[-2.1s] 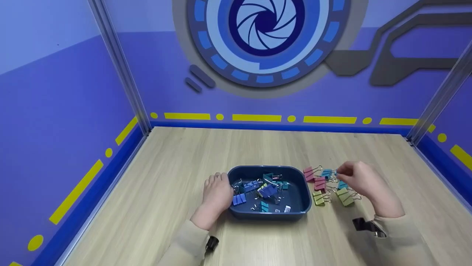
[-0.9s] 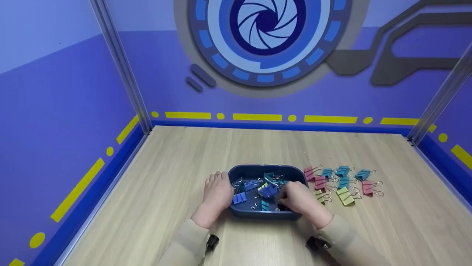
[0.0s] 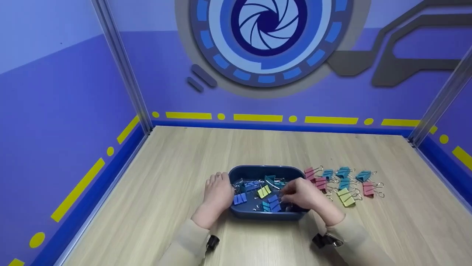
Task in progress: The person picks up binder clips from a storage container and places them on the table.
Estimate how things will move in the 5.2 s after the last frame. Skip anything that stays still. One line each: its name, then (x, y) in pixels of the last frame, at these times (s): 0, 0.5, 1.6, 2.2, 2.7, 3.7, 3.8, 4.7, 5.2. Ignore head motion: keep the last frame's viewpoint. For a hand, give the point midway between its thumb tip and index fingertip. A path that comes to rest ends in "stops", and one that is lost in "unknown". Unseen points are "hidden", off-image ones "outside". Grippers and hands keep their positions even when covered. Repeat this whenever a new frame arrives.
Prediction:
blue binder clip: (274, 203) (273, 203) (277, 195) (314, 178) (340, 190) (320, 199) (318, 195) (317, 191) (317, 191)
right hand: (284, 198) (281, 203) (286, 194) (322, 178) (347, 190) (329, 198) (327, 195) (316, 174) (282, 190)

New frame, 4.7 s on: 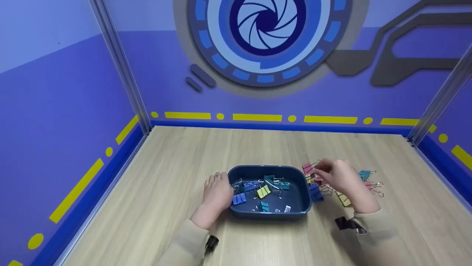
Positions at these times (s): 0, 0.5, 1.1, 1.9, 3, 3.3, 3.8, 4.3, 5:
teal binder clip: (283, 185) (280, 185) (280, 199) (280, 202) (296, 180) (316, 181) (329, 203) (329, 200) (323, 189)
right hand: (316, 174) (281, 190) (290, 194) (285, 201) (303, 183) (321, 183) (336, 203) (336, 199) (328, 188)

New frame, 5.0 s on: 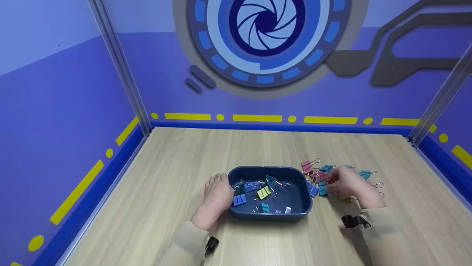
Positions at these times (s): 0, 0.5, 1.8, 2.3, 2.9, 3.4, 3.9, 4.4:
large teal binder clip: (271, 180) (271, 180) (283, 189) (274, 199) (273, 199) (273, 197) (273, 194) (291, 183)
right hand: (329, 188) (309, 175) (292, 187) (287, 189) (281, 199) (281, 198) (282, 194) (301, 185)

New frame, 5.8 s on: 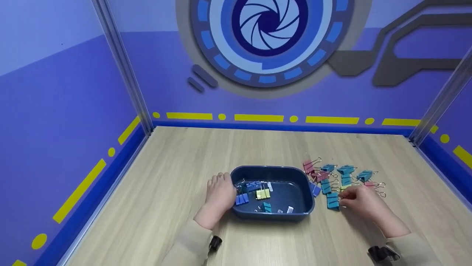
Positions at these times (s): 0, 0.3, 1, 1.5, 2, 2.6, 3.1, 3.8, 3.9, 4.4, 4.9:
yellow binder clip: (263, 194) (263, 194) (263, 194) (263, 194) (267, 195) (269, 197) (269, 195) (268, 192) (268, 192) (273, 185) (303, 184)
right hand: (341, 203) (340, 201) (311, 184) (278, 188) (272, 190) (275, 197) (274, 196) (275, 192) (275, 191) (281, 186) (311, 186)

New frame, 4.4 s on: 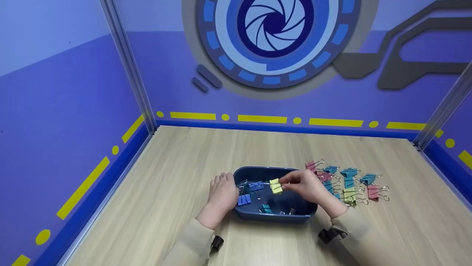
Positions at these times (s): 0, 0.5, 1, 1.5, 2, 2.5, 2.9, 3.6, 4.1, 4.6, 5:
yellow binder clip: (276, 186) (306, 186) (338, 194) (362, 207) (367, 212) (364, 210) stops
right hand: (284, 187) (314, 188) (345, 196) (369, 209) (375, 214) (370, 211) (371, 210) (345, 192) (288, 198) (261, 209) (268, 206)

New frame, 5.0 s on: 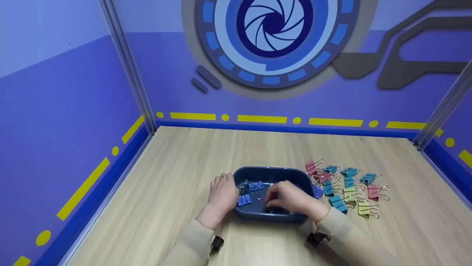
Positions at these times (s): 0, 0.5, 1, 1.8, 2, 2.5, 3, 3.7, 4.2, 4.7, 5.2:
small teal binder clip: (271, 206) (272, 202) (272, 203) (270, 200) (269, 198) (276, 190) (310, 185) (366, 189) (388, 204) (383, 211) (383, 211)
right hand: (268, 206) (282, 196) (278, 202) (276, 200) (276, 199) (283, 192) (317, 187) (373, 191) (395, 205) (390, 211) (392, 198)

